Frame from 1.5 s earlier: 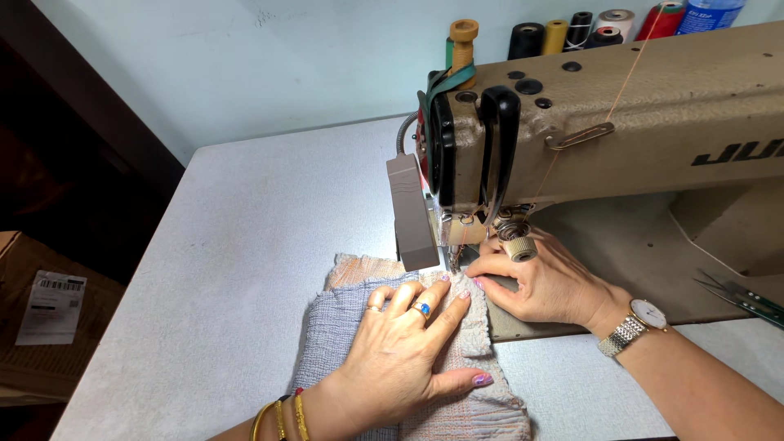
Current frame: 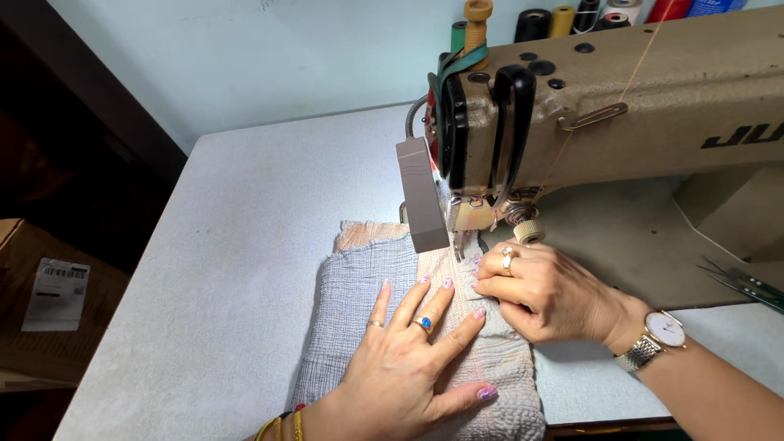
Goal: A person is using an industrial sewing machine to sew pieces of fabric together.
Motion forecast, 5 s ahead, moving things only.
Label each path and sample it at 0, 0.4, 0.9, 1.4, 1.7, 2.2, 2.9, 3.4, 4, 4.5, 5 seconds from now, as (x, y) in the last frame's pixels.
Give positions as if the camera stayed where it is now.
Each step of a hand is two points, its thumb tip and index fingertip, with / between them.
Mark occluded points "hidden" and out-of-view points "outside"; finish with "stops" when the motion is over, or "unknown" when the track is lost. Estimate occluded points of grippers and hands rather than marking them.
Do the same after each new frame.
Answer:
peach and blue-gray crinkled fabric piece: (416, 343) (413, 332) (411, 319) (407, 309) (402, 293) (398, 268) (393, 245) (392, 227) (386, 215) (386, 204) (383, 190)
left hand: (490, 396)/(480, 318) (484, 371)/(474, 298) (474, 336)/(471, 270) (476, 367)/(474, 305) (468, 353)/(471, 293) (463, 322)/(467, 268) (461, 298)/(466, 270) (451, 290)/(462, 280) (435, 281)/(456, 289) (434, 266)/(450, 267) (428, 245)/(422, 255)
right hand: (500, 289)/(478, 292) (500, 279)/(472, 272) (482, 266)/(463, 242) (496, 281)/(478, 278) (499, 274)/(474, 264) (499, 261)/(469, 241) (506, 256)/(470, 241) (496, 266)/(476, 264) (480, 278)/(479, 291) (491, 270)/(475, 275) (506, 258)/(467, 251)

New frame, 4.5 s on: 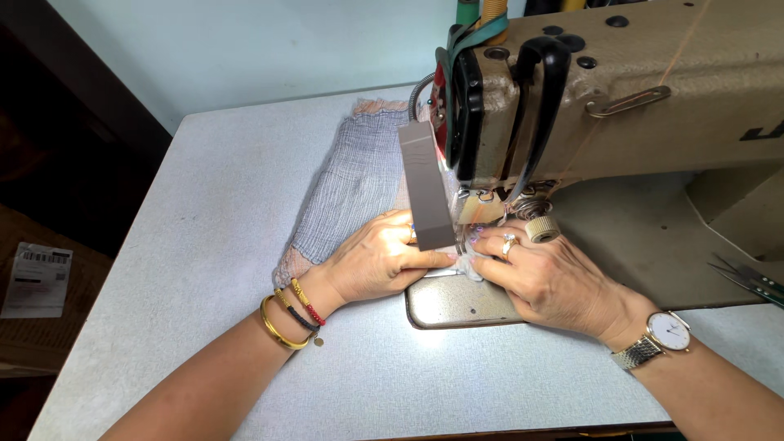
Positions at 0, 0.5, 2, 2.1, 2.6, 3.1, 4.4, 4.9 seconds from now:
peach and blue-gray crinkled fabric piece: (386, 194) (382, 178) (390, 358) (387, 351) (372, 347) (369, 346) (366, 379) (357, 379)
left hand: (436, 261)/(454, 262) (431, 238)/(423, 248) (386, 369)/(327, 361) (380, 350)/(325, 345) (363, 322)/(333, 321) (353, 351)/(325, 303) outside/(227, 421) outside/(215, 413)
right hand: (498, 267)/(480, 272) (513, 253)/(471, 245) (490, 339)/(501, 334) (477, 304)/(490, 304) (368, 382)/(386, 317) (353, 402)/(377, 310) (520, 428)/(518, 434) outside/(442, 372)

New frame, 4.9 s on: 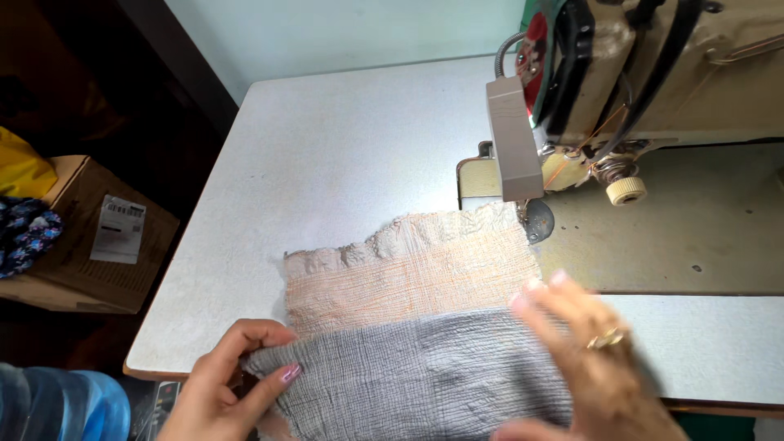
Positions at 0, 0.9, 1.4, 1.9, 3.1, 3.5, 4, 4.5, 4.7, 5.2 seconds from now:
peach and blue-gray crinkled fabric piece: (416, 325) (422, 264) (421, 280) (416, 270) (418, 275) (441, 284) (509, 329) (576, 334) (582, 331) (585, 321)
left hand: (290, 368)/(286, 343) (233, 333)/(248, 318) (284, 336)/(269, 321) (347, 394)/(359, 326) (338, 294)/(320, 297) (438, 362)/(464, 301) (499, 304)/(528, 250) (562, 319)/(541, 252) (565, 314)/(543, 247) (567, 304)/(520, 223)
right hand: (506, 434)/(504, 321) (579, 335)/(557, 309) (550, 363)/(567, 396) (485, 389)/(487, 333) (505, 262)/(515, 224) (480, 288)/(495, 247) (555, 339)/(540, 300) (627, 325)/(570, 272) (580, 301)/(577, 267) (592, 288)/(600, 230)

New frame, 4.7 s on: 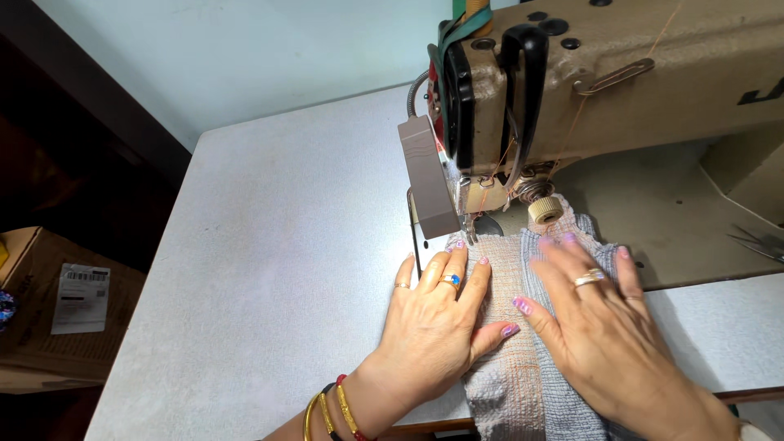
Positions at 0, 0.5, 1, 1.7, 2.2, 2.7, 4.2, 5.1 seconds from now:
peach and blue-gray crinkled fabric piece: (533, 343) (536, 331) (533, 304) (523, 283) (517, 287) (514, 267) (498, 235) (491, 229)
left hand: (513, 329)/(485, 265) (515, 317)/(463, 243) (504, 281)/(459, 206) (489, 250)/(469, 179) (509, 333)/(469, 276) (507, 309)/(461, 247) (472, 278)/(451, 265) (452, 233)/(456, 220)
right hand: (528, 313)/(523, 278) (541, 297)/(540, 238) (527, 266)/(527, 216) (514, 222)/(504, 186) (522, 308)/(523, 240) (516, 278)/(515, 213) (514, 263)/(503, 209) (496, 225)/(508, 223)

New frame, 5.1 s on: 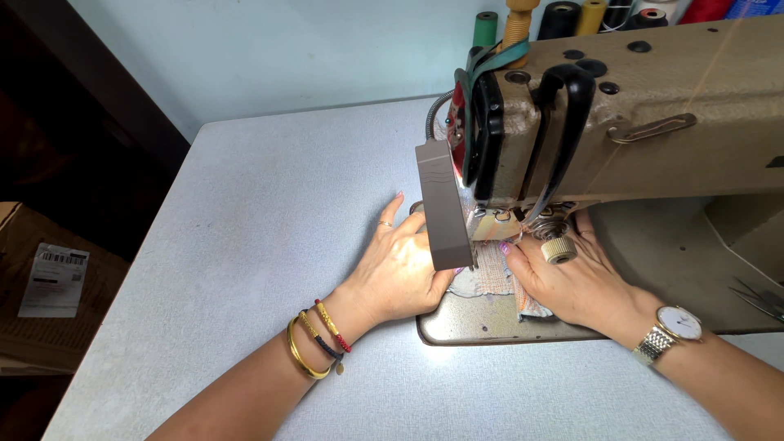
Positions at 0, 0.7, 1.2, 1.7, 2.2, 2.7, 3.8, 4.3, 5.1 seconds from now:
peach and blue-gray crinkled fabric piece: (496, 260) (493, 249) (486, 243) (354, 259) (423, 366) (434, 370) (453, 352) (453, 344) (444, 324)
left hand: (458, 261)/(462, 247) (452, 241)/(452, 229) (465, 188)/(449, 148) (389, 259)/(352, 248) (461, 376)/(474, 317) (485, 391)/(484, 317) (505, 346)/(460, 287) (497, 321)/(458, 282) (509, 287)/(468, 238)
right hand: (502, 256)/(513, 253) (508, 241)/(522, 249) (508, 235)/(534, 246) (527, 243)/(556, 266) (509, 267)/(514, 262) (511, 276)/(490, 272) (532, 254)/(482, 239) (526, 284)/(492, 286) (527, 264)/(488, 247)

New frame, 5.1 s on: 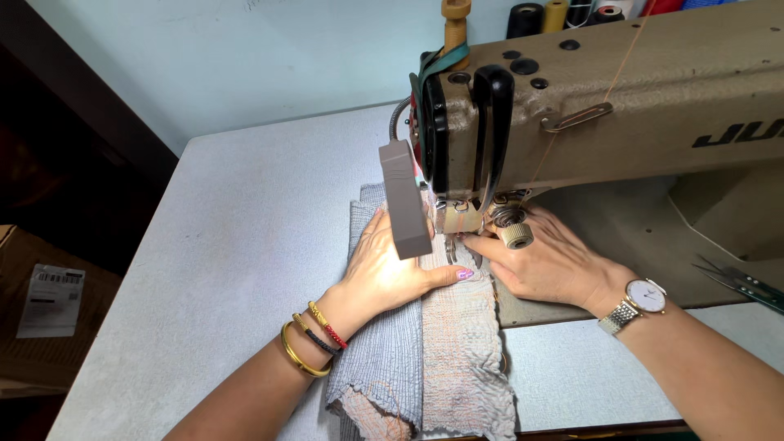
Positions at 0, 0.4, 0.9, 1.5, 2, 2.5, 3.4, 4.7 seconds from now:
peach and blue-gray crinkled fabric piece: (423, 312) (426, 303) (418, 285) (411, 261) (400, 248) (387, 230) (380, 205) (348, 288)
left hand: (478, 273)/(441, 230) (468, 377)/(455, 337) (455, 362)/(464, 343) (446, 322)/(453, 303) (444, 308)/(452, 297) (438, 286)/(447, 275) (434, 261)/(430, 256) (383, 299)/(371, 274)
right hand: (498, 251)/(462, 238) (488, 261)/(477, 279) (498, 257)/(465, 258) (496, 253)/(459, 257) (484, 256)/(465, 261) (475, 266)/(480, 281) (475, 264)/(476, 279) (486, 244)/(464, 240)

